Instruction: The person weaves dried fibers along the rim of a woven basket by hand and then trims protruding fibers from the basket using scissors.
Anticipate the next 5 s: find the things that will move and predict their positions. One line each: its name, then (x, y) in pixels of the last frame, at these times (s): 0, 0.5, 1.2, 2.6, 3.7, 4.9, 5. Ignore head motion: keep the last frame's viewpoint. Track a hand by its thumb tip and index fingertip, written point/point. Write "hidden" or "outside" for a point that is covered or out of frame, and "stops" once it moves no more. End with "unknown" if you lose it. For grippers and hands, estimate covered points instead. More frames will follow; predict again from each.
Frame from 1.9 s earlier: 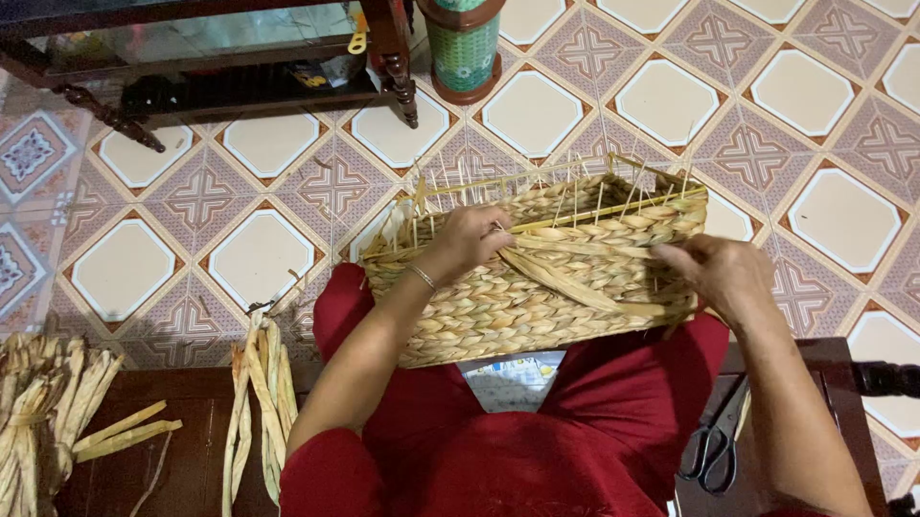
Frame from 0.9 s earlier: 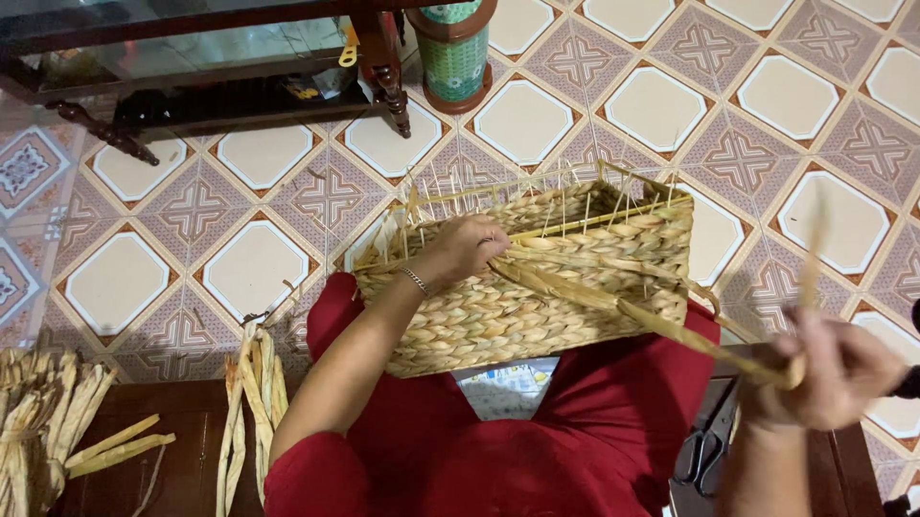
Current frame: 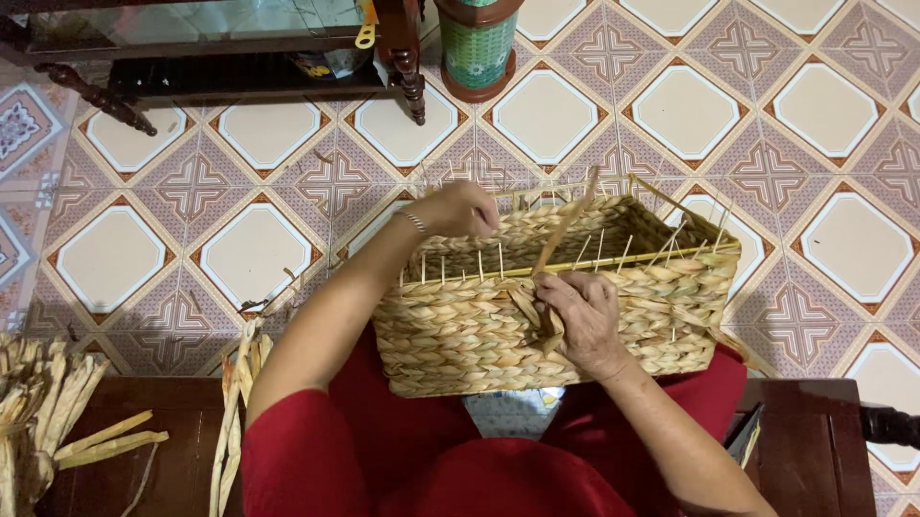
long dried fiber strand: (543, 270) (546, 267) (568, 313) (553, 242) (611, 242) (561, 239) (558, 242)
left hand: (492, 226)/(495, 229) (524, 278)/(538, 273) (481, 248)/(477, 236) (575, 228)/(564, 232) (593, 249)/(588, 252) (501, 233)/(509, 234) (503, 238)/(509, 236)
right hand: (538, 304)/(544, 289) (527, 312)/(540, 286) (536, 321)/(552, 287) (530, 300)/(524, 282) (636, 286)/(648, 272) (621, 286)/(638, 265) (613, 283)/(638, 262)

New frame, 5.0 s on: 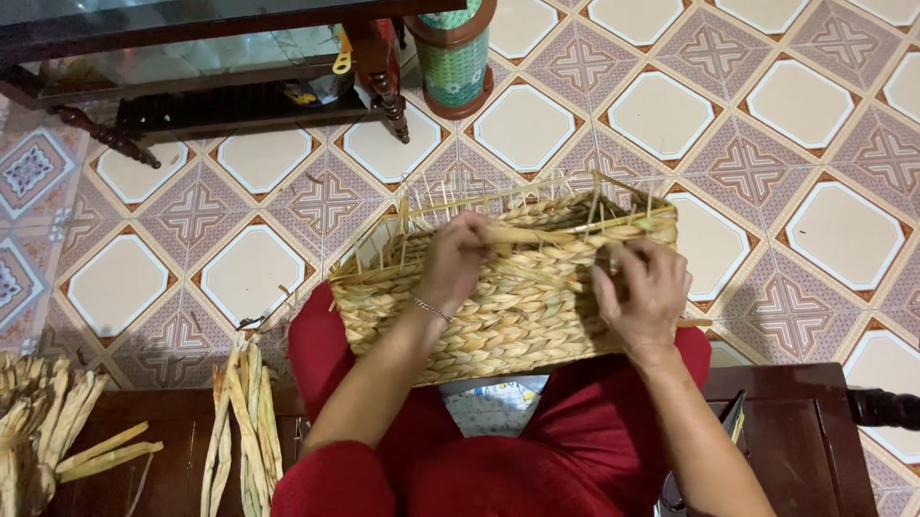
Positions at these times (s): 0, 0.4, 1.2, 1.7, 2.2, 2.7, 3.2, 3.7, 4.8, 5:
long dried fiber strand: (532, 237) (512, 230) (586, 290) (604, 272) (596, 269) (603, 286) (576, 279) (565, 307) (576, 294) (599, 290)
left hand: (478, 236)/(482, 233) (493, 260)/(493, 238) (499, 254)/(498, 256) (386, 295)/(373, 278) (351, 299)/(330, 287) (356, 274)/(323, 255) (541, 253)/(547, 247) (548, 290)/(529, 276) (549, 264)/(551, 263) (537, 288)/(557, 260)
right hand: (587, 272)/(606, 249) (517, 239)/(530, 228) (636, 317)/(652, 314) (652, 294)/(677, 238) (660, 276)/(679, 287) (674, 297)/(688, 295) (578, 314)/(590, 306) (591, 270)/(603, 270) (600, 315)/(610, 301) (608, 297)/(627, 298)

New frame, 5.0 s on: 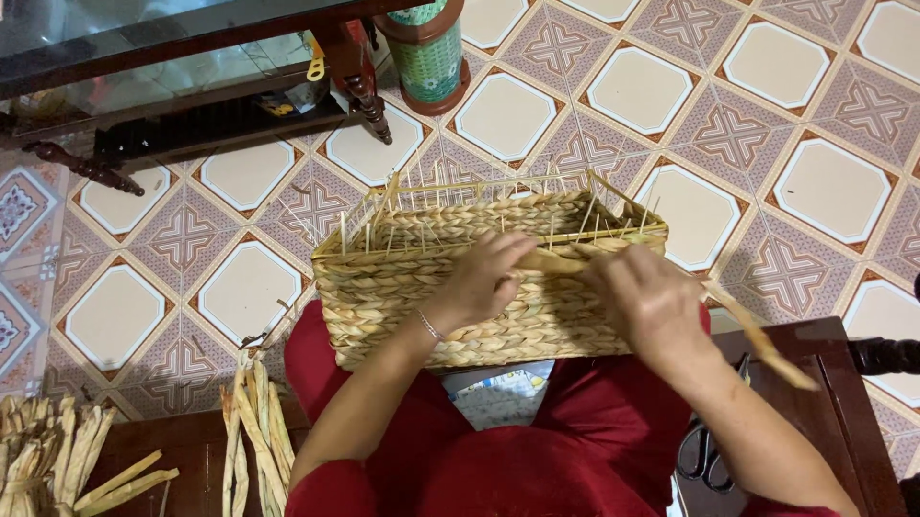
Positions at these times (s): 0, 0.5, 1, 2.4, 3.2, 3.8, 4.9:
long dried fiber strand: (575, 267) (551, 250) (554, 260) (597, 280) (597, 280) (613, 255) (588, 267)
shorter dried fiber strand: hidden (547, 279) (547, 279) (576, 234) (579, 263) hidden (617, 339)
left hand: (516, 272)/(532, 243) (518, 266)/(512, 266) (528, 239)/(522, 243) (543, 253)/(541, 226) (543, 232)/(547, 199) (547, 280)/(566, 244) (557, 244)/(552, 244)
right hand: (584, 273)/(603, 272) (569, 254)/(587, 241) (557, 270)/(579, 268) (594, 223)/(610, 223) (592, 279)/(597, 263) (604, 258)/(620, 249) (590, 273)/(606, 267)

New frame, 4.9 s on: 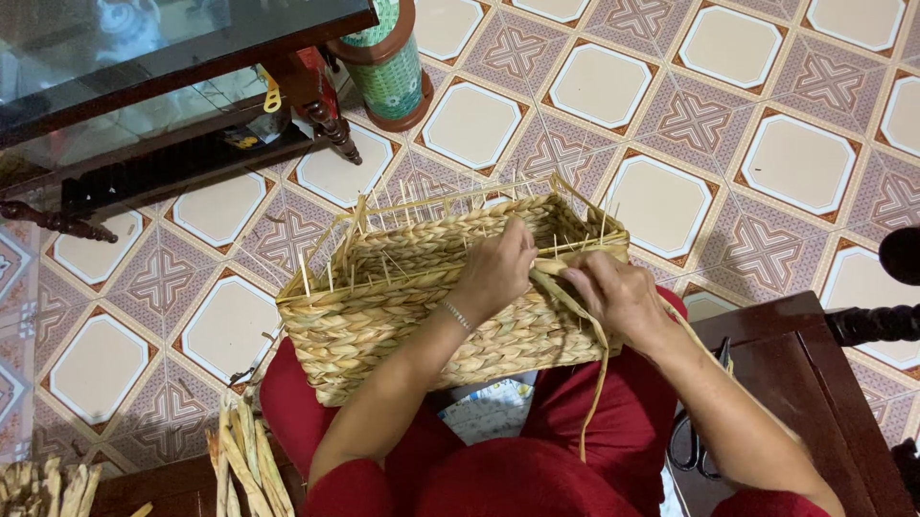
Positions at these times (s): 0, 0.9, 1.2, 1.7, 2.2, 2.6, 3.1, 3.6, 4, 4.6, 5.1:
long dried fiber strand: (563, 269) (593, 299) (632, 337) (631, 347) (600, 285) (588, 244) (596, 241) (657, 239) (645, 345) (646, 310) (646, 323)
shorter dried fiber strand: (598, 337) (585, 265) (690, 241) (689, 276) (675, 257) (675, 257) (630, 260) (587, 263) (654, 265) hidden hidden
left hand: (531, 249)/(526, 249) (569, 288)/(546, 266) (554, 272)/(550, 265) (543, 241)/(546, 237) (558, 254)/(568, 246) (570, 268)/(558, 262) (569, 269)/(564, 259) (561, 256)/(561, 249) (555, 239)/(553, 244) (567, 260)/(564, 256) (566, 258)/(552, 257)
right hand: (565, 275)/(580, 267) (584, 236)/(588, 237) (595, 246)/(600, 244) (598, 273)/(606, 282) (613, 300)/(611, 290) (607, 234)/(616, 234) (599, 243)/(630, 224) (574, 256)/(576, 257) (599, 247)/(575, 245) (582, 249)/(593, 240) (590, 261)/(604, 263)

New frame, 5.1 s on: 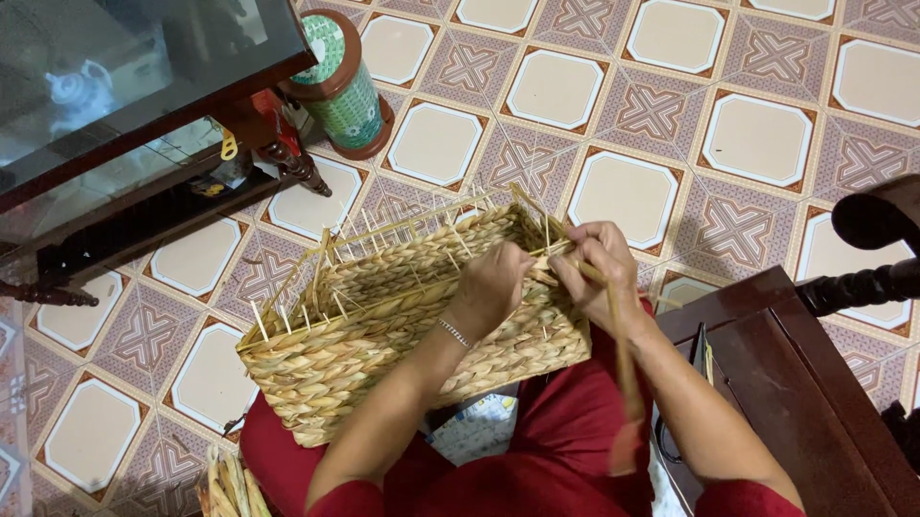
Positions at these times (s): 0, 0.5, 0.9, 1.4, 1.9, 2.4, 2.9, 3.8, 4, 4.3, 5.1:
long dried fiber strand: (617, 316) (643, 236) (656, 235) (562, 259) (575, 281) (598, 288) (579, 286) (559, 309) (565, 311) (589, 291) (591, 291)
shorter dried fiber strand: hidden (556, 277) (593, 259) (574, 238) (576, 252) (638, 270) stops
left hand: (532, 262)/(518, 263) (518, 232)/(521, 229) (527, 270)/(549, 246) (544, 264)/(537, 252) (537, 244)/(536, 248) (538, 256)/(529, 255) (546, 264)/(535, 258) (535, 265)/(545, 258) (536, 263)/(545, 258) stops
right hand: (555, 261)/(569, 262) (573, 268)/(587, 269) (594, 256)/(603, 254) (563, 242)/(582, 239) (577, 257)/(586, 262) (642, 295)/(641, 288) (560, 273)/(563, 258) (539, 299)/(549, 268) (545, 290)/(552, 267) (572, 274)/(574, 253) (565, 255)/(562, 252)

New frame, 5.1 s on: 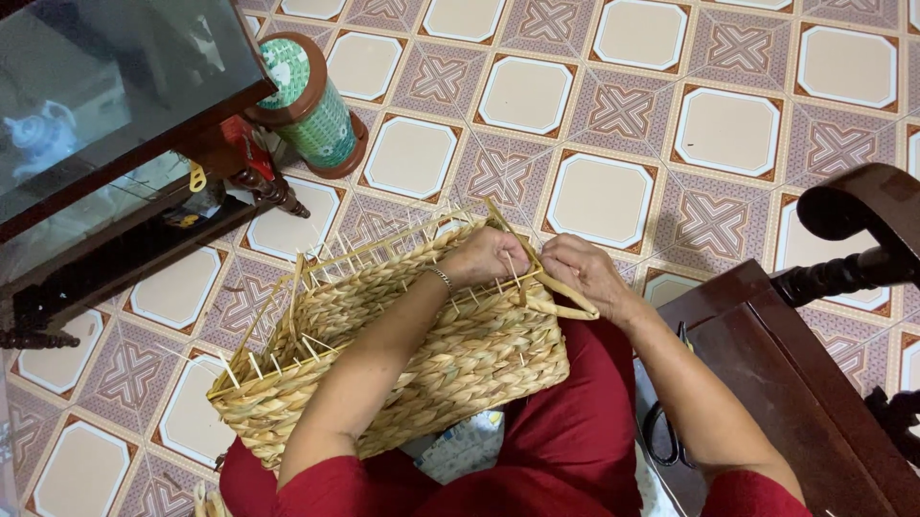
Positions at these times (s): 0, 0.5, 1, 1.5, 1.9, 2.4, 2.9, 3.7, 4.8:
long dried fiber strand: (575, 297) (571, 296) (572, 299) (578, 296) (553, 266) (582, 236) (571, 224) (578, 203) (539, 234)
shorter dried fiber strand: (601, 305) (601, 305) (601, 305) (601, 305) (601, 305) (601, 305) (601, 305) (549, 272) (577, 283)
left hand: (525, 269)/(522, 266) (524, 265)/(520, 265) (531, 266)/(515, 260) (548, 267)/(546, 269) (540, 285)/(550, 248) (507, 253)/(512, 256) (514, 267)/(513, 272) (523, 265)/(510, 265) (538, 248)/(526, 249)
right hand: (546, 264)/(544, 261) (541, 266)/(535, 261) (545, 269)/(541, 265) (551, 260)/(552, 264) (555, 236)/(557, 240) (618, 214)/(622, 219) (661, 218)/(652, 225) (548, 232)/(550, 246) (581, 261)/(582, 253)

